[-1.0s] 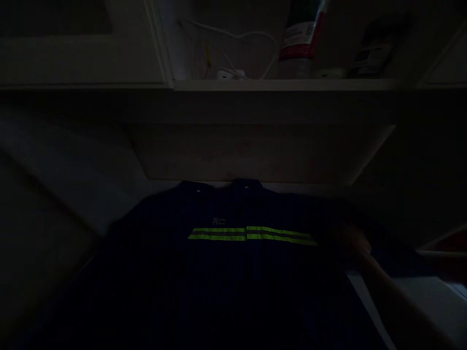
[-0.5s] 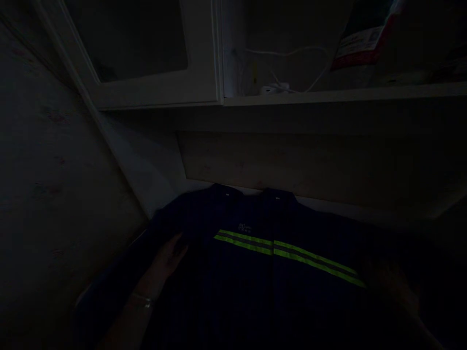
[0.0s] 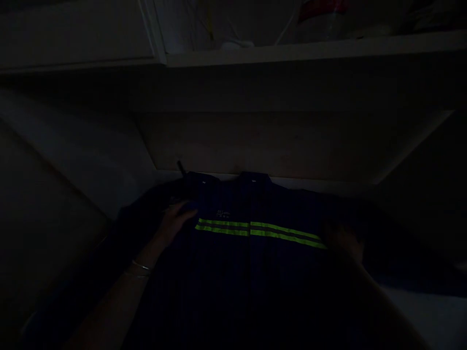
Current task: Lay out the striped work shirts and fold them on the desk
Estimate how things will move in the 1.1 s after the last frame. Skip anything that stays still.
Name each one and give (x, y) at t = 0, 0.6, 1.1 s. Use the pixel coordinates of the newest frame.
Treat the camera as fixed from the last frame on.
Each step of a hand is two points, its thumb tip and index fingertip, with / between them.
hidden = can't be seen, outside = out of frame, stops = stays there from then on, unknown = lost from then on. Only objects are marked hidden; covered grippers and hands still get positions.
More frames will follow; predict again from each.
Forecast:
navy work shirt with reflective stripes: (250, 264) (261, 263) (265, 265)
left hand: (197, 210)/(196, 202) (220, 229)/(223, 220) (220, 228)/(223, 219)
right hand: (327, 226)/(329, 227) (364, 223)/(378, 226) unknown

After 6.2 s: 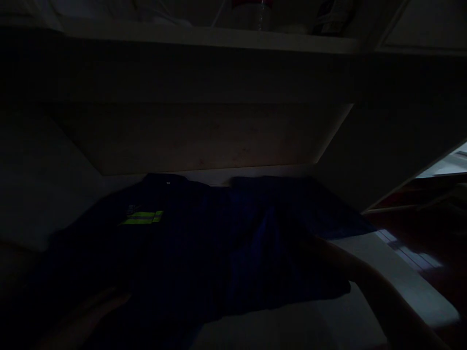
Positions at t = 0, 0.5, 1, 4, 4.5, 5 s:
navy work shirt with reflective stripes: (252, 255) (257, 258) (261, 265) hidden (277, 205) (277, 179)
navy work shirt with reflective stripes: (128, 251) (128, 251) (128, 251) (128, 251) (128, 251) (147, 255)
left hand: (115, 301)/(119, 297) (143, 292)/(141, 287) (190, 259)/(194, 262) unknown

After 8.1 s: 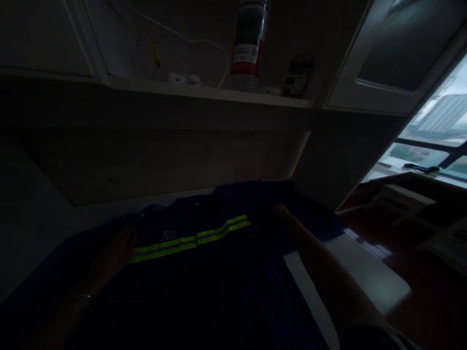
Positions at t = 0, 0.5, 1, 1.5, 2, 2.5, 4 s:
left hand: (135, 239)/(133, 231) (113, 267)/(123, 252) (118, 258)/(125, 247) (123, 251)/(121, 243) unknown

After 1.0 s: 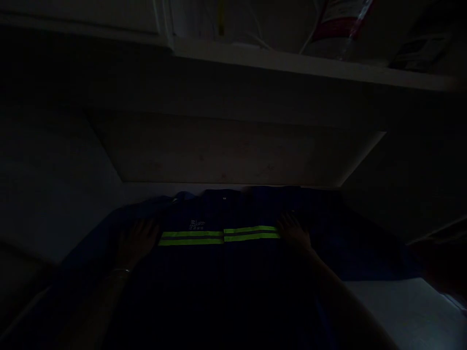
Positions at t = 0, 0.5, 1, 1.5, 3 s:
right hand: (281, 227)/(275, 220) (282, 223)/(286, 215) (286, 224)/(285, 220) (287, 222)/(286, 221) unknown

